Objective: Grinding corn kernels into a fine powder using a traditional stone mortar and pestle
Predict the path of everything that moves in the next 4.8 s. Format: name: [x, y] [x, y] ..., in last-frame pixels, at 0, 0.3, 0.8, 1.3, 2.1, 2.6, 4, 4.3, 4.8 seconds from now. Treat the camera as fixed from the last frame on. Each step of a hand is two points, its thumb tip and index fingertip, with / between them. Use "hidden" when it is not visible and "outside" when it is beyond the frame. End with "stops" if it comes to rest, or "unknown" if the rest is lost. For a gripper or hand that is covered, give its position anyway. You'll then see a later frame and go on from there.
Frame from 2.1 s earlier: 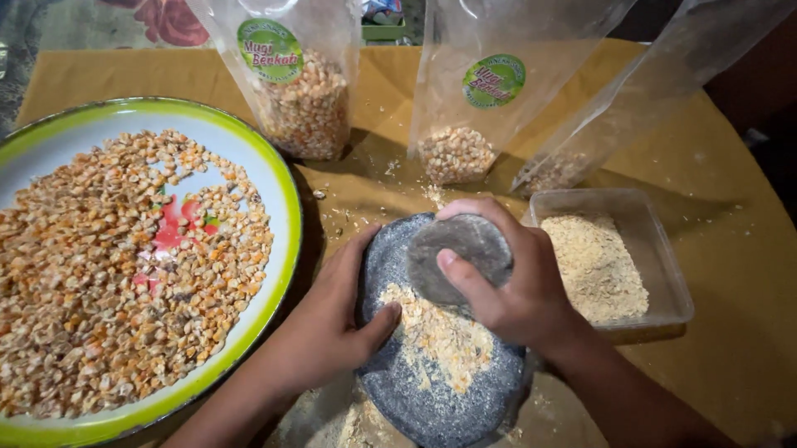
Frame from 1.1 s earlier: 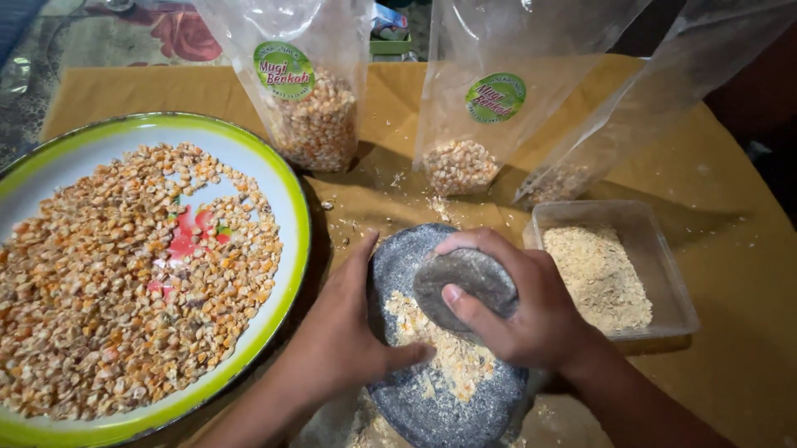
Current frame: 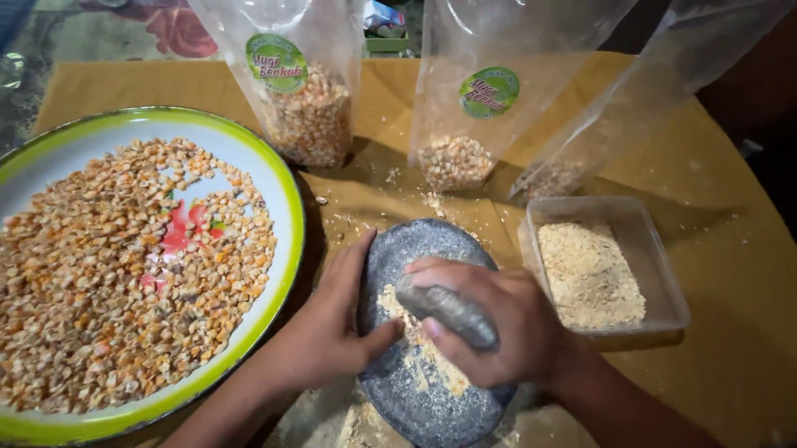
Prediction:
small round gray stone pestle: [448, 310] [463, 283] [470, 275] [465, 281] [435, 287] [441, 288] [429, 287] [426, 295] [423, 291]
left hand: [400, 328]/[375, 233] [388, 290]/[387, 238] [389, 298]/[383, 237] [401, 316]/[387, 235] [399, 323]/[385, 236] [417, 346]/[381, 234] [409, 340]/[380, 231] [402, 341]/[378, 233] [403, 335]/[377, 234]
right hand: [430, 325]/[418, 278] [448, 289]/[438, 250] [461, 297]/[443, 249] [442, 306]/[439, 263] [415, 312]/[406, 270] [418, 309]/[416, 269] [407, 305]/[402, 280] [401, 314]/[400, 286] [398, 314]/[396, 284]

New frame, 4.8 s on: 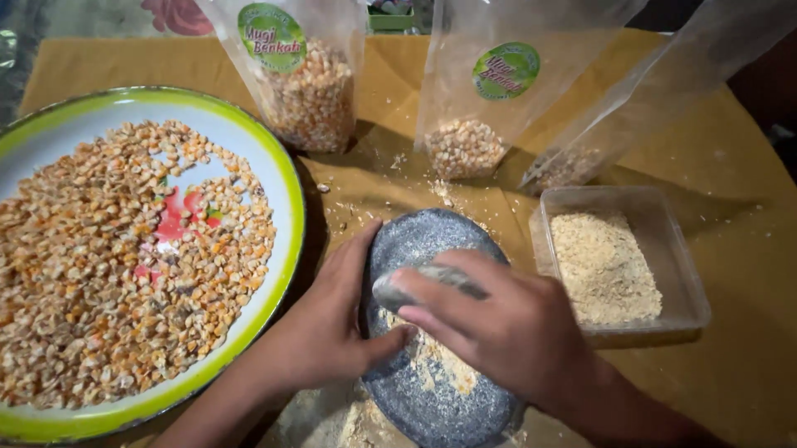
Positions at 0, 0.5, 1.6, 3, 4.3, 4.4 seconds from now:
small round gray stone pestle: [430, 287] [444, 284] [441, 274] [425, 289] [436, 293] [430, 297]
left hand: [408, 331]/[381, 224] [396, 319]/[383, 222] [400, 323]/[381, 223] [403, 328]/[381, 222] [417, 351]/[378, 222] [418, 365]/[365, 216]
right hand: [403, 311]/[402, 279] [417, 307]/[413, 269] [414, 299]/[411, 264] [405, 309]/[392, 282] [413, 315]/[405, 289] [406, 319]/[398, 291]

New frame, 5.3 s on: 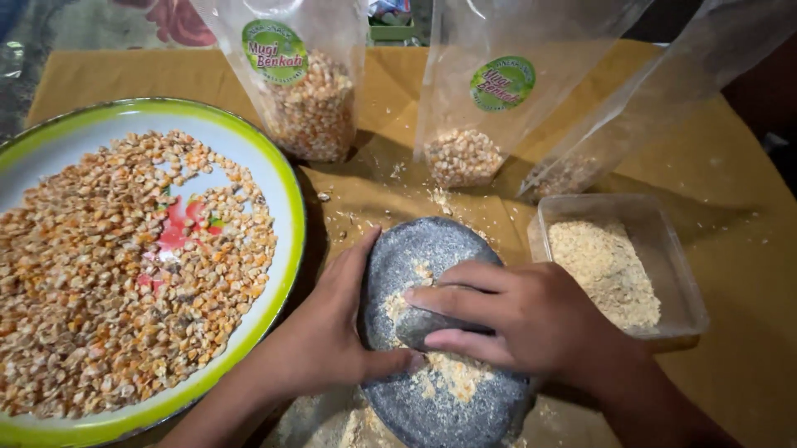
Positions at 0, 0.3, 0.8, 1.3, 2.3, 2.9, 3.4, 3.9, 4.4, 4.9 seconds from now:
small round gray stone pestle: [446, 320] [447, 308] [427, 316] [428, 316] [434, 304] [455, 289] [454, 284] stops
right hand: [430, 341]/[413, 300] [425, 336]/[416, 294] [404, 341]/[400, 307] [409, 340]/[401, 303] [414, 327]/[409, 289] [426, 319]/[424, 271] [428, 306]/[430, 264] [425, 304]/[431, 260] stops

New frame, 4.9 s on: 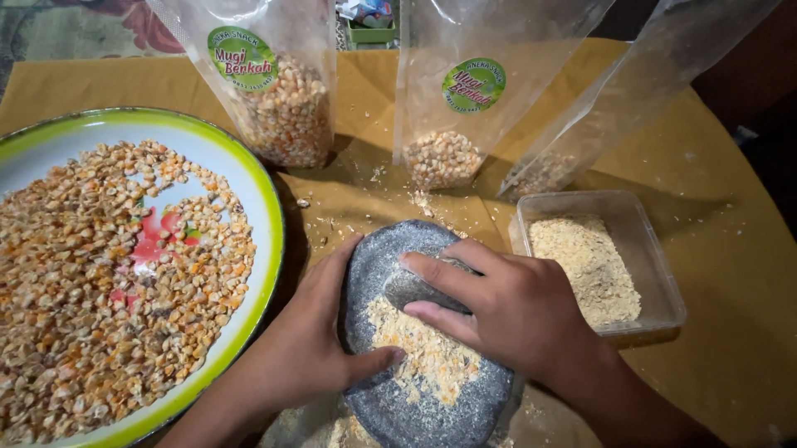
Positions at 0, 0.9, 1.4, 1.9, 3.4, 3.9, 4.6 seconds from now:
small round gray stone pestle: [433, 285] [420, 296] [414, 304] [415, 305] [412, 322] [409, 320] [429, 341]
left hand: [401, 358]/[366, 237] [398, 355]/[364, 236] [398, 353]/[364, 240] [397, 354]/[363, 239] [406, 398]/[338, 221] [411, 408]/[349, 228] [400, 437]/[357, 225]
right hand: [405, 309]/[411, 261] [393, 319]/[401, 271] [385, 327]/[393, 294] [387, 327]/[392, 288] [386, 348]/[383, 315] [380, 343]/[379, 309] [406, 378]/[397, 336]

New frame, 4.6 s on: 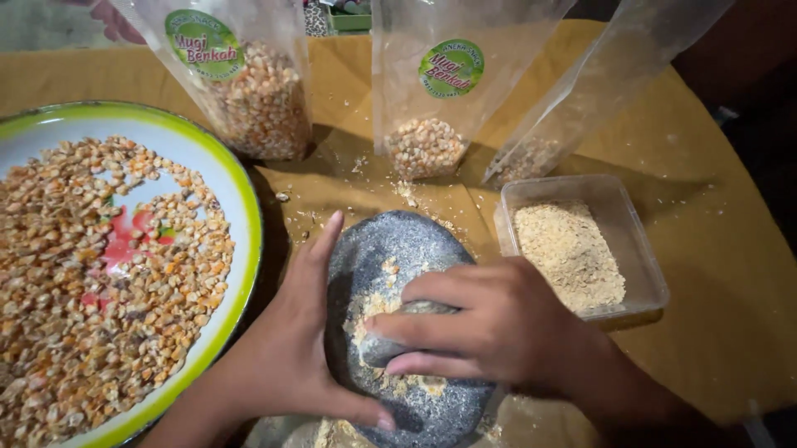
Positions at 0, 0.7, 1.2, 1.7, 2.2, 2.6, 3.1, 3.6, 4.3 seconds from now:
small round gray stone pestle: [411, 333] [412, 311] [408, 325] [407, 330] [410, 332] [404, 333] [403, 337] [402, 349] [394, 340]
left hand: [386, 430]/[335, 217] [399, 359]/[335, 215] [399, 390]/[315, 228] [397, 389]/[324, 226] [398, 387]/[324, 224] [398, 394]/[327, 225] [397, 412]/[322, 226] [373, 434]/[322, 240] [374, 437]/[326, 241]
right hand: [389, 372]/[378, 330] [387, 339]/[375, 302] [386, 349]/[378, 321] [381, 350]/[376, 328] [377, 353]/[376, 331] [378, 346]/[374, 332] [373, 368]/[368, 334] [363, 380]/[360, 352] [366, 373]/[363, 339]

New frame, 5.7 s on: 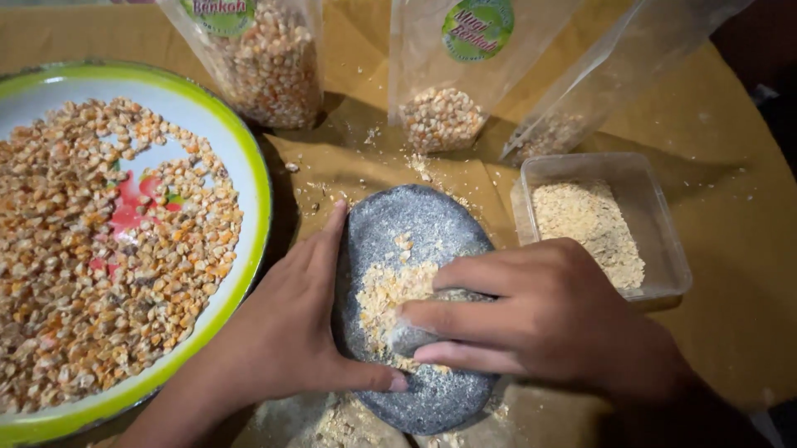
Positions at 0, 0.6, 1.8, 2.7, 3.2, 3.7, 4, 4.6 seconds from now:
small round gray stone pestle: [441, 324] [433, 322] [416, 253] [399, 299] [396, 293] [406, 284] [471, 264] [409, 295]
left hand: [395, 395]/[337, 207] [352, 316]/[347, 206] [339, 320]/[350, 198] [342, 320]/[349, 200] [344, 316]/[350, 200] [342, 318]/[349, 200] [343, 316]/[353, 196] [346, 313]/[354, 199]
right hand: [416, 355]/[414, 317] [402, 349]/[395, 309] [386, 276]/[389, 235] [374, 323]/[370, 290] [364, 316]/[369, 287] [375, 311]/[377, 277] [448, 280]/[461, 239] [395, 319]/[367, 295]

